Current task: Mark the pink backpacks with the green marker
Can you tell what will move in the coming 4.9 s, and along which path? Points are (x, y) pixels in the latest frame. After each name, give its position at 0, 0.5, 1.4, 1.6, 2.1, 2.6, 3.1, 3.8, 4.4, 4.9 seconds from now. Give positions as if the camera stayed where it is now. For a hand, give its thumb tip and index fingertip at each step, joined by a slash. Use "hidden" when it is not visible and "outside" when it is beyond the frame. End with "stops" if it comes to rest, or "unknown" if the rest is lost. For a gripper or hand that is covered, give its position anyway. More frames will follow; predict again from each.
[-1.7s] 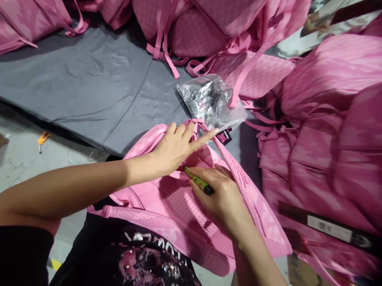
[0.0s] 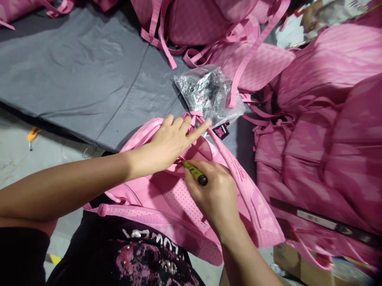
green marker: (195, 172) (195, 172) (195, 169) (196, 169) (183, 167) (183, 170) (183, 171) (173, 161) (175, 162) (177, 164)
pink camouflage backpack: (188, 199) (187, 197) (191, 201) (192, 203) (196, 203) (196, 202) (194, 200) (189, 195) (191, 191) (191, 192)
left hand: (177, 147)/(208, 121) (175, 147)/(208, 121) (174, 147)/(204, 121) (175, 146)/(205, 121) (161, 152)/(191, 117) (153, 150)/(191, 120) (149, 147)/(181, 113) (151, 138)/(182, 112) stops
right hand: (188, 168)/(184, 162) (188, 168)/(185, 162) (187, 166)/(182, 160) (187, 167)/(182, 161) (177, 165)/(172, 157) (176, 169)/(173, 161) (176, 168)/(173, 160) (168, 161)/(164, 154) stops

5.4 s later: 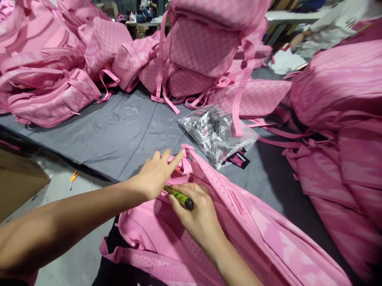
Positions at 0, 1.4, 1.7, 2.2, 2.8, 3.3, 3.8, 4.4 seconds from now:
green marker: (180, 198) (190, 204) (299, 160) (254, 156) (310, 156) (191, 187) (171, 192) (169, 189)
pink camouflage backpack: (203, 237) (208, 249) (206, 244) (205, 233) (197, 250) (187, 258) (177, 250) (178, 243)
black and pink tag: (239, 160) (239, 160) (239, 160) (240, 158) (265, 151) (174, 182) hidden hidden
left hand: (159, 176)/(184, 152) (157, 173)/(182, 153) (155, 174)/(182, 153) (155, 173)/(182, 152) (160, 175)/(182, 151) (155, 190)/(148, 163) (151, 195)/(145, 165) (151, 195)/(145, 165)
right hand: (178, 197)/(173, 190) (183, 202)/(179, 196) (281, 162)/(275, 156) (240, 159)/(245, 162) (266, 156)/(273, 163) (193, 186)/(178, 181) (172, 189)/(171, 190) (167, 190)/(167, 191)

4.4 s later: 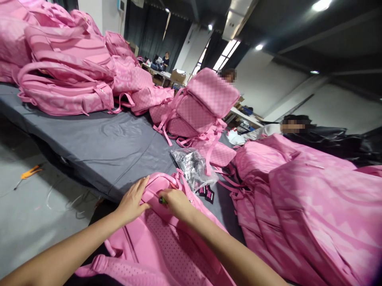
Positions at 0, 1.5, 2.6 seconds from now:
green marker: (162, 199) (157, 193) (219, 220)
pink camouflage backpack: (164, 242) (165, 230) (182, 248)
left hand: (145, 203)/(149, 177) (146, 204)/(146, 176) (168, 220)/(165, 190)
right hand: (161, 200)/(160, 202) (158, 194)/(155, 196) (212, 220)/(210, 213)

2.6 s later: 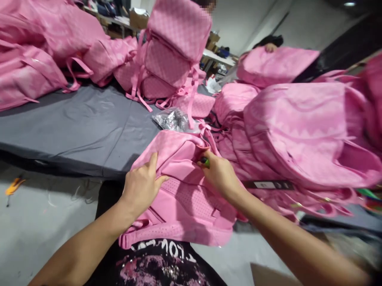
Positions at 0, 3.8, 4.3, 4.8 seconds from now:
green marker: (205, 160) (284, 209) (227, 191) (166, 173)
pink camouflage backpack: (179, 191) hidden hidden (220, 86)
pink camouflage backpack: hidden (317, 149) (294, 191) (160, 199)
left hand: (163, 176)/(153, 152) (280, 143)/(300, 136) (230, 207)/(262, 207) (116, 177)/(106, 147)
right hand: (200, 163)/(197, 158) (294, 193)/(277, 189) unknown

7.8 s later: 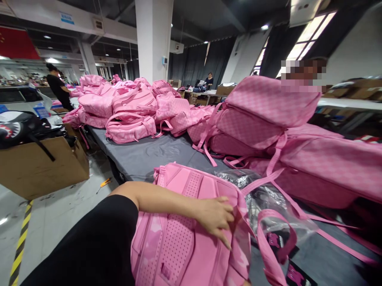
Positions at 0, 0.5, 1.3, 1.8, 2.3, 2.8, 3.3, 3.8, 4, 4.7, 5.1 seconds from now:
green marker: hidden hidden outside outside outside (248, 259) (248, 264) (249, 258) (245, 245) (261, 268) (247, 278)
pink camouflage backpack: (188, 229) (183, 230) (186, 237) (184, 235) (186, 224) (187, 221) (187, 219) (187, 215) (186, 215) (186, 211) (185, 215)
left hand: (229, 251)/(221, 230) (229, 230)/(220, 215) (231, 242)/(223, 221) (221, 206)/(214, 192) (214, 238)/(214, 229) (215, 233)/(212, 231) (214, 230)/(211, 232) (213, 229)/(212, 232) (213, 228)/(212, 231) (211, 229)/(209, 232) (211, 236)/(207, 234)

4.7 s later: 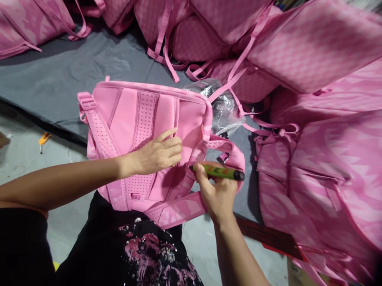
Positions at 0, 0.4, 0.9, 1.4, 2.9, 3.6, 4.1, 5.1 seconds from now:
green marker: (220, 172) (208, 183) (203, 184) (182, 217) (195, 197) (196, 198) (189, 175) (186, 176)
pink camouflage backpack: (149, 147) (149, 152) (148, 151) (145, 164) (187, 209) (187, 205) (189, 204) (184, 199)
left hand: (177, 156)/(175, 158) (177, 162)/(174, 161) (176, 159)/(173, 161) (173, 161)/(166, 152) (176, 161)/(187, 133) (174, 159)/(186, 138) (175, 154)/(184, 135) (172, 151)/(183, 136)
right hand: (196, 164)/(195, 166) (188, 173)/(189, 167) (183, 175)/(184, 168) (174, 205)/(174, 193) (182, 189)/(181, 182) (183, 190)/(183, 179) (176, 175)/(174, 170) (179, 177)/(173, 168)

